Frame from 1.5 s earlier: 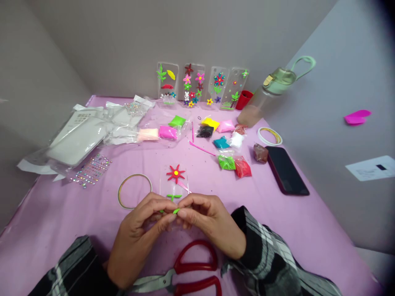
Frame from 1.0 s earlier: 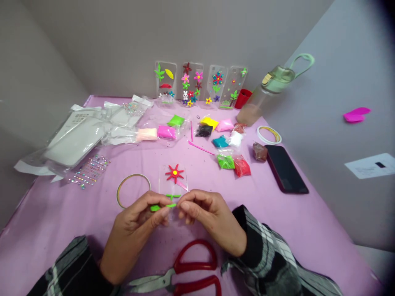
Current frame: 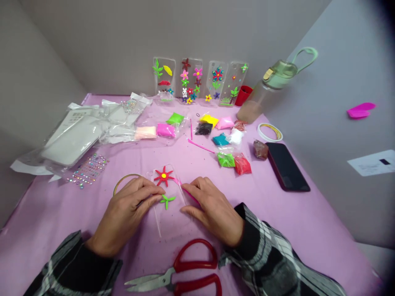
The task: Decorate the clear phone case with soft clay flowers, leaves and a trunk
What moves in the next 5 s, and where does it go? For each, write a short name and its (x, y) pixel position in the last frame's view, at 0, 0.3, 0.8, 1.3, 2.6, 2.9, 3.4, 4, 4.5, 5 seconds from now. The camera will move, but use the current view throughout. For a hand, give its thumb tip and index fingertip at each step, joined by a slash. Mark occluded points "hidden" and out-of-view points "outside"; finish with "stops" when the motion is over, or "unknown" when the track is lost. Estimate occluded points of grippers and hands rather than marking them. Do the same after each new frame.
green clay lump: hidden hidden hidden hidden (175, 213) (177, 211) (175, 211) (178, 216) (167, 202) (165, 207)
left hand: (162, 195)/(168, 194) (163, 194)/(168, 194) (162, 194)/(169, 193) (162, 196)/(170, 191) (177, 216)/(172, 211) (176, 215)/(174, 208) (173, 211)/(176, 207) (176, 214)/(174, 223) (160, 200)/(167, 197) (166, 205)/(167, 208)
right hand: (182, 209)/(179, 189) (182, 208)/(179, 188) (182, 208)/(180, 190) (181, 209)/(180, 191) (179, 217)/(172, 211) (181, 214)/(174, 211) (182, 215)/(173, 212) (180, 219)/(173, 220) (187, 199)/(180, 202) (186, 198)/(181, 201)

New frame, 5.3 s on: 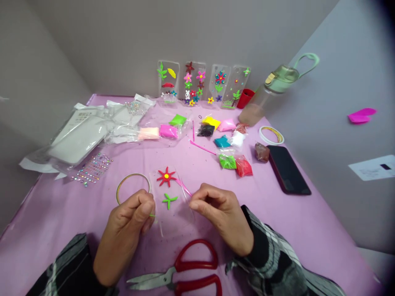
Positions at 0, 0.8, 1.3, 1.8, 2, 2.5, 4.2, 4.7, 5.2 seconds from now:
green clay lump: (152, 215) (145, 203) (142, 195) (143, 192) (144, 192) (143, 193) hidden (118, 174) (127, 200)
left hand: (150, 198)/(147, 221) (153, 194)/(152, 197) (147, 192)/(150, 195) (146, 191)/(153, 189) stops
right hand: (187, 202)/(191, 209) (184, 199)/(187, 204) (174, 192)/(171, 191) (173, 194)/(168, 194) (172, 194)/(168, 195) (172, 196)/(167, 197) (236, 240)/(235, 242) (237, 230)/(235, 240) (231, 146)/(224, 148)

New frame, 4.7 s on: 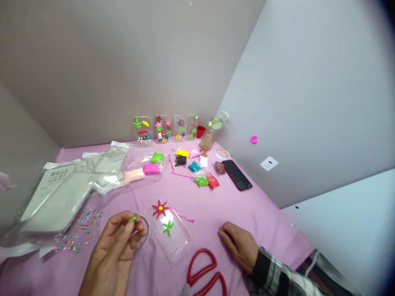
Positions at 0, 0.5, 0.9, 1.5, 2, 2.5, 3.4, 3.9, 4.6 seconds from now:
green clay lump: (133, 219) (145, 237) (172, 220) (173, 220) (167, 213) (179, 221) (163, 212) (163, 212) (158, 215)
small bag of green clay: (201, 181) (202, 182) (190, 202) (179, 209) (182, 215) (181, 217) (183, 218) (187, 208) (184, 207)
left hand: (138, 224)/(132, 217) (145, 226)/(151, 242) (180, 215)/(181, 220) (190, 213)/(179, 227) (174, 212)/(171, 205) (188, 218)/(181, 221) (178, 237)/(193, 220) (160, 231)/(163, 231) (154, 217)/(156, 218)
right hand: (222, 231)/(224, 239) (202, 171)/(198, 173) (198, 198)/(193, 203) (187, 220)/(191, 222) (189, 211)/(193, 215) (184, 211)/(186, 218) (187, 215)/(191, 221) (194, 201)/(197, 206) (194, 199)/(196, 205)

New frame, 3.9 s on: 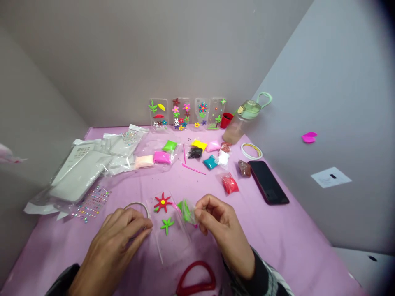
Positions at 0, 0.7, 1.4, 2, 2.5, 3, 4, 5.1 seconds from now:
green clay lump: (156, 210) (154, 210) (177, 219) hidden hidden hidden hidden hidden
small bag of green clay: (186, 211) (185, 208) (176, 223) (178, 220) (168, 240) (171, 242) (210, 159) (210, 159)
pink sculpting tool with flat blade: (194, 169) (194, 169) (194, 169) (194, 169) (194, 169) (194, 169) (194, 169) (183, 213)
left hand: (150, 230)/(154, 230) (152, 209)/(155, 211) (171, 221)/(177, 223) (167, 229)/(176, 226) (164, 232)/(165, 222) (162, 234)/(164, 242) (155, 228)/(156, 234) (166, 246)/(163, 246)
right hand: (194, 208)/(196, 215) (194, 205)/(196, 212) (179, 222)/(180, 229) (182, 221)/(182, 229) (174, 237)/(177, 232) (175, 234)/(171, 246) (190, 219)/(191, 220) (178, 215)/(175, 221)

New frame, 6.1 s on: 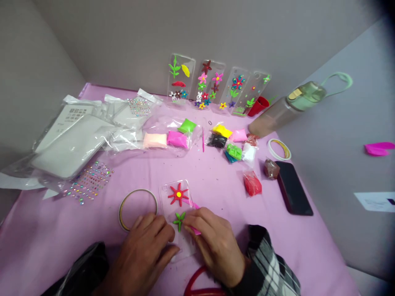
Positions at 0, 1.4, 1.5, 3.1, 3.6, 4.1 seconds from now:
small bag of red clay: (252, 183) (252, 183) (252, 183) (252, 183) (252, 184) (239, 187)
pink sculpting tool with flat blade: (196, 231) (220, 197) stops
pink sculpting tool with ball tip: (195, 206) (196, 205) (195, 205) (206, 213) stops
left hand: (174, 242)/(173, 246) (176, 241)/(177, 232) (178, 242)/(180, 232) unknown
right hand: (190, 227)/(180, 226) (205, 220)/(199, 221) (202, 223)/(195, 222) (261, 167)/(255, 162) (261, 174)/(266, 182) (240, 194)/(239, 178)

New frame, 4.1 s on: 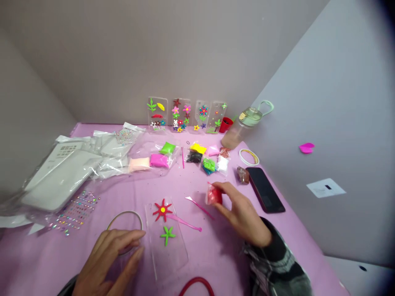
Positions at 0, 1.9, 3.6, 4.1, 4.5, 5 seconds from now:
small bag of red clay: (214, 196) (171, 257) (168, 238) (173, 238) (179, 249) (180, 249)
right hand: (214, 201)/(211, 187) (167, 282)/(166, 243) (177, 263)/(173, 273) (182, 259)/(189, 271) (179, 262)/(173, 234) (178, 257)/(172, 234)

